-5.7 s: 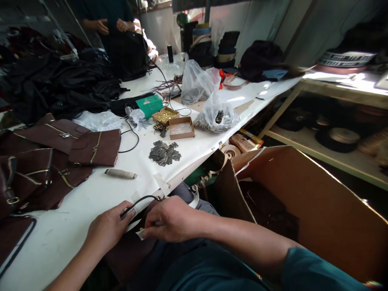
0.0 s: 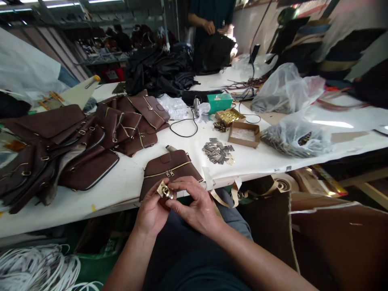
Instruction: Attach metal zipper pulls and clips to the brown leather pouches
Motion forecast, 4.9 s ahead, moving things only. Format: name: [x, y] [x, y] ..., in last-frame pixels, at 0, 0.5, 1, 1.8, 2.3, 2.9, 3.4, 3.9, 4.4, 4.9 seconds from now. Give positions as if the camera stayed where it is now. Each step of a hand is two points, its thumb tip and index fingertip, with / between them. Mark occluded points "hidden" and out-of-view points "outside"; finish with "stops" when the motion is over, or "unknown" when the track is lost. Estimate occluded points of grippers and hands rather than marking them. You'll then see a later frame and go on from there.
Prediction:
brown leather zipper pouch: [170, 170] [170, 170] [170, 170] [170, 170] [170, 170] [170, 170] [166, 179] [162, 185] [164, 194] [168, 203]
gold metal clasp: [164, 191] [168, 187] [173, 187] [170, 188] [173, 189] [177, 174] [172, 170] [172, 165] [173, 171] [180, 179]
left hand: [164, 188]/[164, 181] [173, 185]/[173, 179] [171, 181]/[171, 180] [169, 190]/[170, 174] [173, 197]/[174, 181] [162, 175]/[163, 167] [163, 164]/[161, 156] [160, 167]/[163, 162] [164, 174]/[170, 165] [168, 181]/[176, 172]
right hand: [167, 202]/[168, 188] [172, 199]/[175, 186] [184, 188]/[179, 182] [175, 188]/[177, 191] unknown

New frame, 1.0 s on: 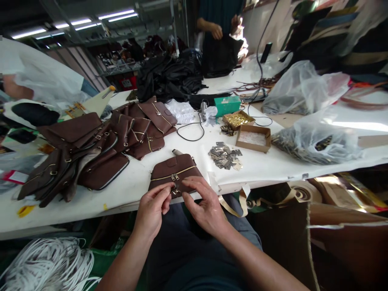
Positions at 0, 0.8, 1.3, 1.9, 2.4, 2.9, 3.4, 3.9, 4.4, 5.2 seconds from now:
brown leather zipper pouch: [175, 172] [175, 172] [175, 172] [175, 172] [171, 182] [166, 188] [167, 198] [170, 207] [173, 215] [172, 221]
gold metal clasp: [175, 192] [171, 193] [173, 195] [179, 179] [177, 174] [176, 170] [176, 176] [181, 184] [183, 189] [189, 190]
left hand: [173, 186]/[174, 184] [170, 195]/[172, 179] [172, 203]/[175, 186] [165, 180]/[167, 172] [168, 168]/[167, 160] [165, 171]/[168, 166] [167, 179]/[173, 170] [171, 186]/[179, 177] [176, 194]/[182, 186] [176, 198]/[184, 189]
right hand: [185, 194]/[180, 187] [175, 193]/[178, 197] unknown

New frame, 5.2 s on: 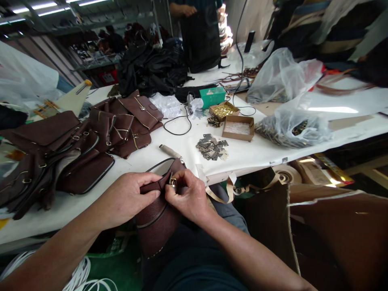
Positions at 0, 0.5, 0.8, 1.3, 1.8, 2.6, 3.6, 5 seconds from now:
brown leather zipper pouch: [158, 215] [160, 214] [157, 218] [159, 218] [157, 217] [156, 200] [156, 195] [158, 183]
gold metal clasp: [173, 183] [174, 183] [175, 185] [176, 185] [170, 188] [158, 205] [161, 203] hidden
left hand: [159, 192]/[168, 182] [162, 190]/[170, 180] [160, 192]/[168, 183] [161, 192]/[173, 182] [160, 192]/[170, 184] [149, 200]/[158, 195] [150, 200]/[152, 202] [170, 219]/[174, 204]
right hand: [170, 186]/[174, 184] [170, 184]/[175, 186] [172, 187]/[175, 185] [172, 187]/[176, 186] [162, 192]/[174, 192] [160, 202]/[160, 192] [165, 199]/[162, 199] [177, 189]/[174, 190]

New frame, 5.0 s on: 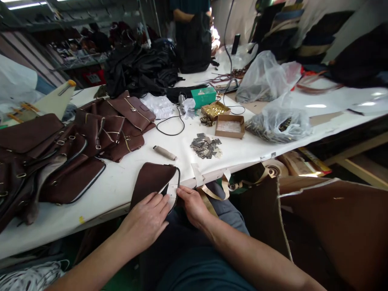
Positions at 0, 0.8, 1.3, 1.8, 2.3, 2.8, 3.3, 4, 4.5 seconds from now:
silver metal backing plate: hidden hidden hidden [199, 133] [186, 159] [174, 189] stops
tape-wrapped hand tool: [164, 153] [164, 153] [164, 153] [164, 153] [164, 153] [164, 153] [164, 153] [164, 153] [175, 147]
left hand: [169, 220]/[172, 205] [175, 204]/[178, 190] [176, 204]/[178, 190] [176, 203]/[177, 190] [173, 202]/[176, 191] [171, 202]/[174, 189] [171, 202]/[175, 190] [173, 202]/[176, 190] [175, 203]/[175, 191]
right hand: [175, 190]/[171, 190] [178, 187]/[181, 190] [200, 153]/[201, 153] [198, 136]/[198, 134] [184, 156]/[186, 154] [175, 187]/[175, 185] [176, 188]/[176, 186] [168, 155]/[169, 151] [172, 135]/[168, 140]

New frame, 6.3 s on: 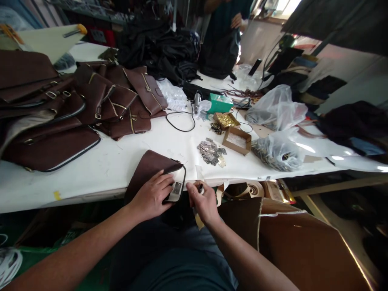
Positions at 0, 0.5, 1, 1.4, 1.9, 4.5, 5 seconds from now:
brown leather zipper pouch: [155, 173] [173, 208] [194, 214] [185, 206] [180, 199] hidden [180, 198]
silver metal backing plate: [176, 189] [184, 201] [178, 198] [170, 190] [166, 187] hidden [180, 186]
tape-wrapped hand tool: [199, 189] [199, 198] [178, 179] [184, 174] [179, 172] [182, 155] [182, 155]
tan tape backing strip: [199, 220] [199, 220] [199, 220] hidden hidden [221, 206] [215, 208]
left hand: [174, 199]/[177, 189] [181, 230]/[184, 218] [180, 204]/[178, 211] [175, 193]/[176, 199] [172, 184]/[174, 193] unknown
right hand: [185, 184]/[189, 194] [195, 209]/[192, 211] [176, 188]/[176, 188] [165, 169]/[170, 178] [176, 155]/[176, 165] [237, 185]/[234, 185] [236, 187]/[233, 191]

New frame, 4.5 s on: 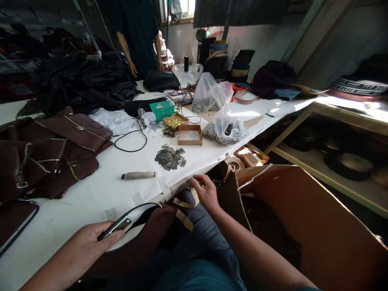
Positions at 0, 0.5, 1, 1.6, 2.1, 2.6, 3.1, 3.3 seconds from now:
brown leather zipper pouch: hidden [141, 222] [138, 227] [130, 247] [126, 255] [123, 258] [125, 263] [127, 264]
silver metal backing plate: hidden [138, 210] [136, 211] [129, 218] hidden hidden hidden hidden
small piece of tape: hidden [196, 183] [195, 183] [131, 225] [130, 228] [129, 227] hidden hidden
tan tape backing strip: [187, 205] [186, 209] [205, 201] [191, 197] stops
right hand: [191, 180]/[191, 179] [195, 180]/[197, 184] [193, 181]/[195, 185] [134, 221]/[141, 221] [132, 222]/[139, 222] [132, 226]/[136, 224] [135, 227]/[140, 227] [132, 247]/[136, 248]

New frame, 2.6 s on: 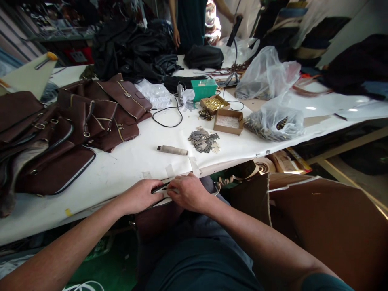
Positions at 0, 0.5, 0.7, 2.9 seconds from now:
left hand: [167, 195]/[168, 193] [169, 195]/[167, 195] [167, 194]/[167, 197] [120, 152]/[116, 145]
right hand: [168, 191]/[170, 191] [170, 194]/[173, 195] [170, 208]/[172, 210] [198, 141]/[198, 140]

